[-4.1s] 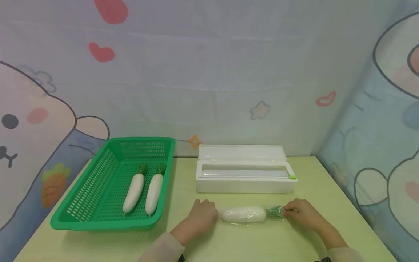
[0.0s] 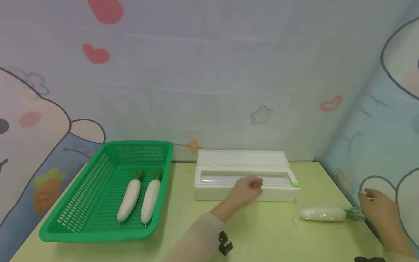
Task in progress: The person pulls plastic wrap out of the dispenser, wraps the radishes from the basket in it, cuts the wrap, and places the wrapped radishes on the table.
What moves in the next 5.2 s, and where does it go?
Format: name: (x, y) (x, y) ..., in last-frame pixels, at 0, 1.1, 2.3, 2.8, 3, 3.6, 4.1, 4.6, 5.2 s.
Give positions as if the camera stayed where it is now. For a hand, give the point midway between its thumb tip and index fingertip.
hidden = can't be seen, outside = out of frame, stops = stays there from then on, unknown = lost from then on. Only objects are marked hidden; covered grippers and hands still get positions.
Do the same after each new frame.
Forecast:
left hand: (258, 183) (208, 179) (209, 174) (208, 174) (208, 174) (208, 174) (208, 172) (206, 169) (206, 162)
right hand: (351, 187) (279, 182) (276, 177) (276, 175) (276, 176) (275, 178) (278, 176) (281, 172) (283, 166)

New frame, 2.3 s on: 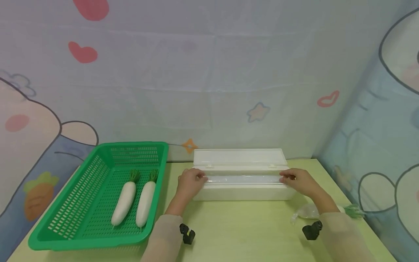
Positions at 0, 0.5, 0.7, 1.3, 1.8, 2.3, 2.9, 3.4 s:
sheet of clear plastic wrap: (244, 180) (243, 180) (243, 179) (243, 180) (244, 179) (244, 177) (245, 173) (245, 168)
left hand: (206, 174) (205, 174) (205, 174) (205, 174) (205, 172) (203, 168) (203, 161) (203, 153)
right hand: (274, 174) (274, 173) (273, 174) (273, 176) (276, 174) (279, 169) (281, 163) (281, 156)

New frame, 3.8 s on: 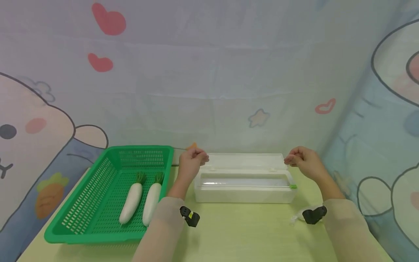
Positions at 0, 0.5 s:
left hand: (205, 152) (206, 143)
right hand: (282, 155) (285, 147)

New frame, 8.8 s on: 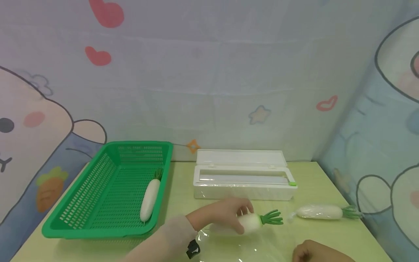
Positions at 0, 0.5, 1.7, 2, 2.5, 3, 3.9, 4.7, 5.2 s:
sheet of clear plastic wrap: (249, 234) (249, 234) (249, 234) (249, 234) (246, 231) (245, 229) (246, 219) stops

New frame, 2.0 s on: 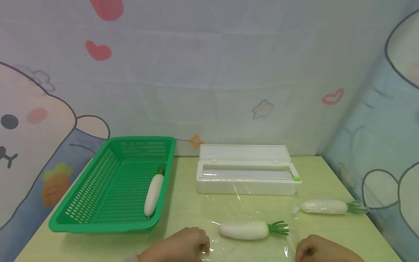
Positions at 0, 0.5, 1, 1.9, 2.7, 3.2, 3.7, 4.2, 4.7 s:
white radish with green leaves: (247, 230) (247, 230) (247, 230) (247, 230) (247, 230) (247, 230) (247, 223) (247, 214) (246, 208)
sheet of clear plastic wrap: (249, 226) (249, 226) (249, 225) (249, 214) (249, 214) (249, 213) (248, 213) (248, 206) (246, 203)
left hand: (203, 250) (201, 251) (201, 247) (205, 213) (207, 216) (217, 208) (230, 221) (230, 211) (228, 201)
right hand: (295, 256) (295, 256) (295, 255) (288, 211) (280, 214) (280, 196) (254, 218) (253, 210) (252, 202)

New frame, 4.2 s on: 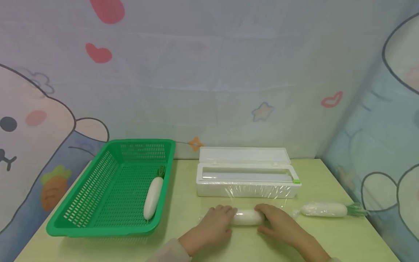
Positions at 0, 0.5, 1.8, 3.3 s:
white radish with green leaves: (247, 217) (245, 211) (247, 209) (229, 212)
sheet of clear plastic wrap: (247, 209) (246, 206) (248, 203) (228, 204)
left hand: (230, 214) (228, 204) (234, 202) (288, 180)
right hand: (253, 213) (252, 204) (262, 193) (288, 179)

